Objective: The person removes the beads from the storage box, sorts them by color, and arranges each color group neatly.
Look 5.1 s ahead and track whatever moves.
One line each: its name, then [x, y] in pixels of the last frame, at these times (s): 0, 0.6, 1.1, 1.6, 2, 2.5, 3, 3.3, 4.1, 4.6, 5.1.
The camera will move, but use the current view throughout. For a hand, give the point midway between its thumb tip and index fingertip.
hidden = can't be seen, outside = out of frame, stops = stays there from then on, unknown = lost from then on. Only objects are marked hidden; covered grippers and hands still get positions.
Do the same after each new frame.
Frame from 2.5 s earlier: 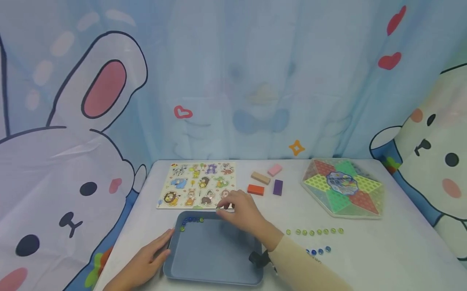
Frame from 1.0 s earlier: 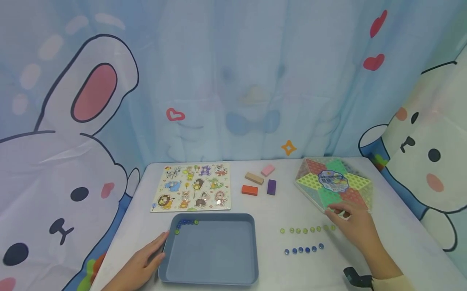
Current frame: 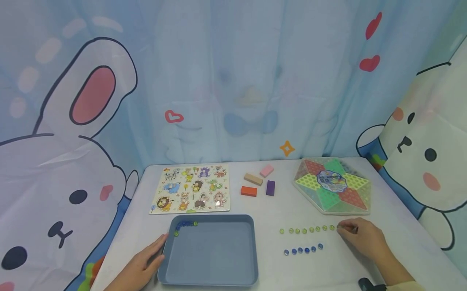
dark blue glass bead: hidden hidden hidden hidden hidden hidden hidden [176, 243] [204, 216] [247, 204] [290, 209]
right hand: [346, 228] [320, 212] [247, 216] [201, 236] [196, 235] [183, 243] [181, 246] [180, 247] [210, 218] [253, 207] [296, 211]

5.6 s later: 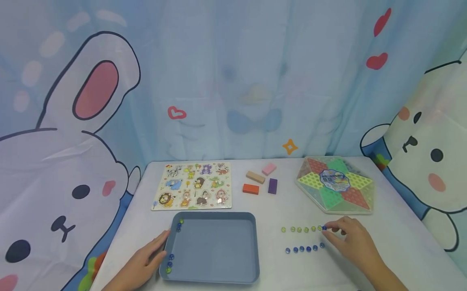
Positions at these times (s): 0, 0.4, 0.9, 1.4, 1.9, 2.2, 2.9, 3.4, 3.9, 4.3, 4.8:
dark blue glass bead: [324, 228] [331, 240] [330, 243] stops
yellow-green glass bead: [169, 270] [169, 270] [169, 270] [169, 270] [169, 270] [169, 270] [169, 270] [169, 270] [169, 270] [174, 274] [192, 244]
right hand: [330, 231] [337, 243] [335, 246] [315, 225] [246, 221] [211, 236] [183, 273] [179, 274] [181, 275] [184, 276] [200, 245]

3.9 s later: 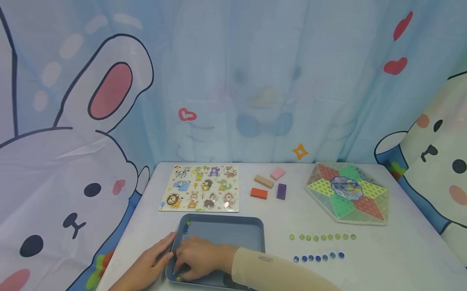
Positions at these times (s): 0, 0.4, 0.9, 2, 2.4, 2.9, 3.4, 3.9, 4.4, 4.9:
yellow-green glass bead: [179, 278] [181, 279] [200, 248] [290, 209] [325, 208] [355, 224] [361, 235] stops
right hand: [186, 278] [189, 279] [206, 249] [297, 212] [332, 211] [361, 225] [368, 236] [371, 231] [308, 218] [222, 239]

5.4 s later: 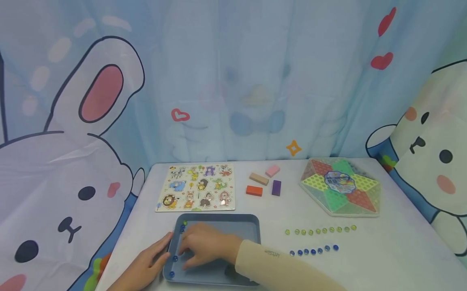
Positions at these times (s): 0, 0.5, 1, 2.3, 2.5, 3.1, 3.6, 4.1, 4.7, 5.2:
blue glass bead: [171, 274] [173, 276] [179, 270] [256, 212] [273, 211] [324, 222] [343, 238] [344, 247] stops
right hand: [188, 264] [182, 276] [186, 271] [262, 215] [279, 213] [330, 224] [350, 242] [350, 249] [347, 238] [290, 218]

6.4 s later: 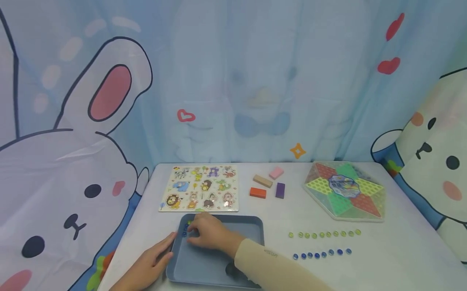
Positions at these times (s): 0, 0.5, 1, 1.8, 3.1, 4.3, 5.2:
blue glass bead: [184, 234] [184, 238] [189, 234] [230, 215] [338, 229] [358, 252] hidden
right hand: [194, 237] [190, 241] [197, 235] [236, 217] [343, 231] [363, 254] [333, 223]

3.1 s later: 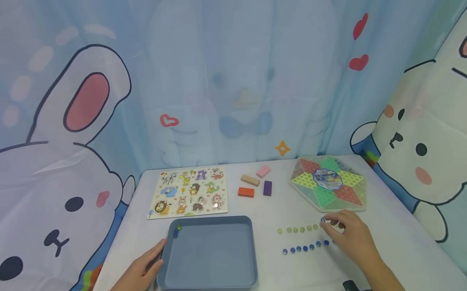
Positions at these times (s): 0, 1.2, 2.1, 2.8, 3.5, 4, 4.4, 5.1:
blue glass bead: [323, 221] [343, 241] hidden [342, 240] stops
right hand: [328, 223] [348, 243] [318, 215] [219, 224] [186, 239] [181, 246] stops

